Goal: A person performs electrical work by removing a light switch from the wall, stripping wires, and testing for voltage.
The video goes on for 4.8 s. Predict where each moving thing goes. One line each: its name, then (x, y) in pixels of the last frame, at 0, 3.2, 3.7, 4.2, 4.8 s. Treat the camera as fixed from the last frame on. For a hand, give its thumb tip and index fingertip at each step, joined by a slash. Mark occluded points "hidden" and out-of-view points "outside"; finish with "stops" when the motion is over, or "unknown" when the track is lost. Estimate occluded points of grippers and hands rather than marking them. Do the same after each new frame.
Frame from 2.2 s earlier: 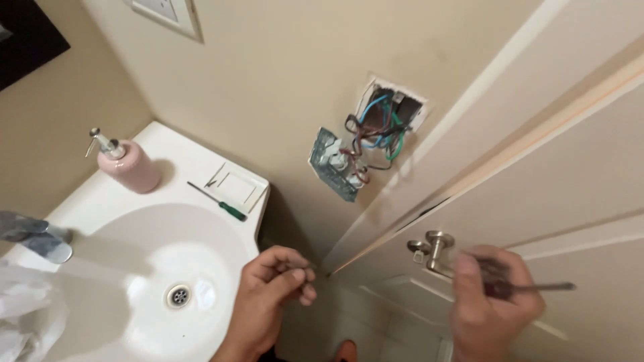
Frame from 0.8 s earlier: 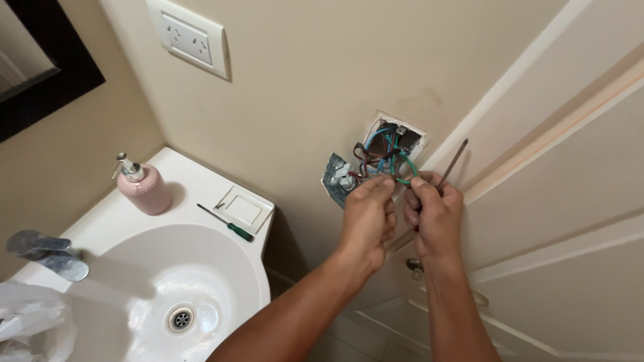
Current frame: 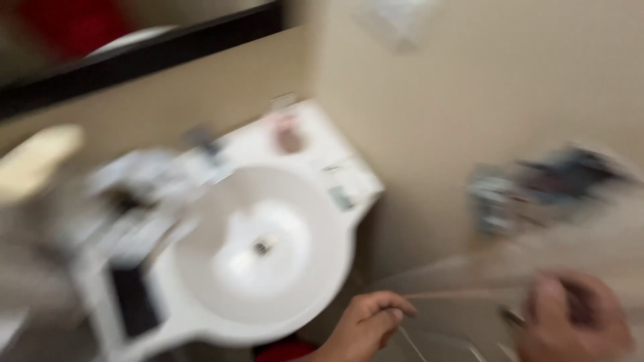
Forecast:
red-handled screwdriver: (578, 305) (392, 322) (371, 315) (365, 309) (363, 308)
orange voltage tester pen: hidden outside (624, 243) (615, 239) (616, 240)
left hand: (396, 313)/(411, 312) (417, 308)/(422, 347) (396, 300)/(403, 338) (389, 299)/(397, 338) (387, 298)/(394, 336)
right hand: (542, 277)/(548, 274) outside outside (640, 259)/outside (642, 258)/outside

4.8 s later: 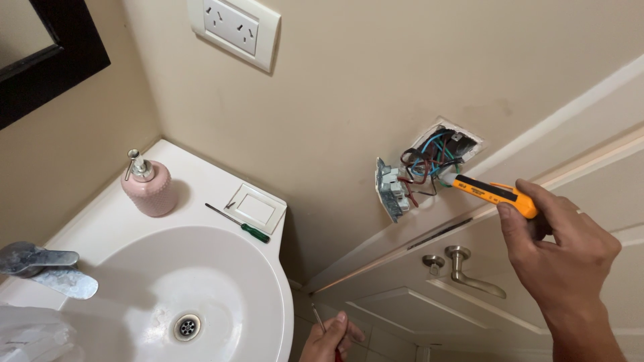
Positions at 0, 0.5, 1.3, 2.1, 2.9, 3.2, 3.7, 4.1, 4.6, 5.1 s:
red-handled screwdriver: (325, 333) (324, 331) (324, 331) (322, 330) (321, 325) stops
orange voltage tester pen: (490, 194) (495, 202) (485, 221) (467, 229) (594, 221) (550, 209) (518, 194) (500, 192) (478, 202) (489, 173)
right hand: (509, 202)/(522, 183) (520, 215)/(534, 197) (506, 233)/(519, 218) (492, 244)/(503, 229) (640, 260)/(643, 249) (584, 238)/(615, 219) (545, 214)/(570, 199) (526, 212)/(547, 196) (507, 217)/(523, 202) (515, 192)/(538, 171)

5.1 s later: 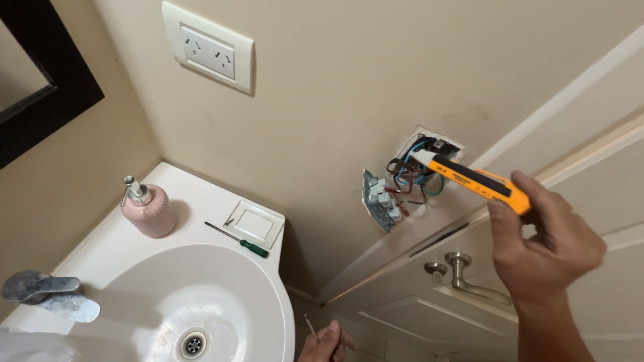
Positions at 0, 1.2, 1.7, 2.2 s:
red-handled screwdriver: (317, 339) (314, 344) (322, 321) (329, 298)
orange voltage tester pen: (471, 180) (465, 168) (513, 180) hidden
right hand: (497, 199)/(521, 176) (498, 177)/(509, 158) (559, 202)/(577, 178) unknown

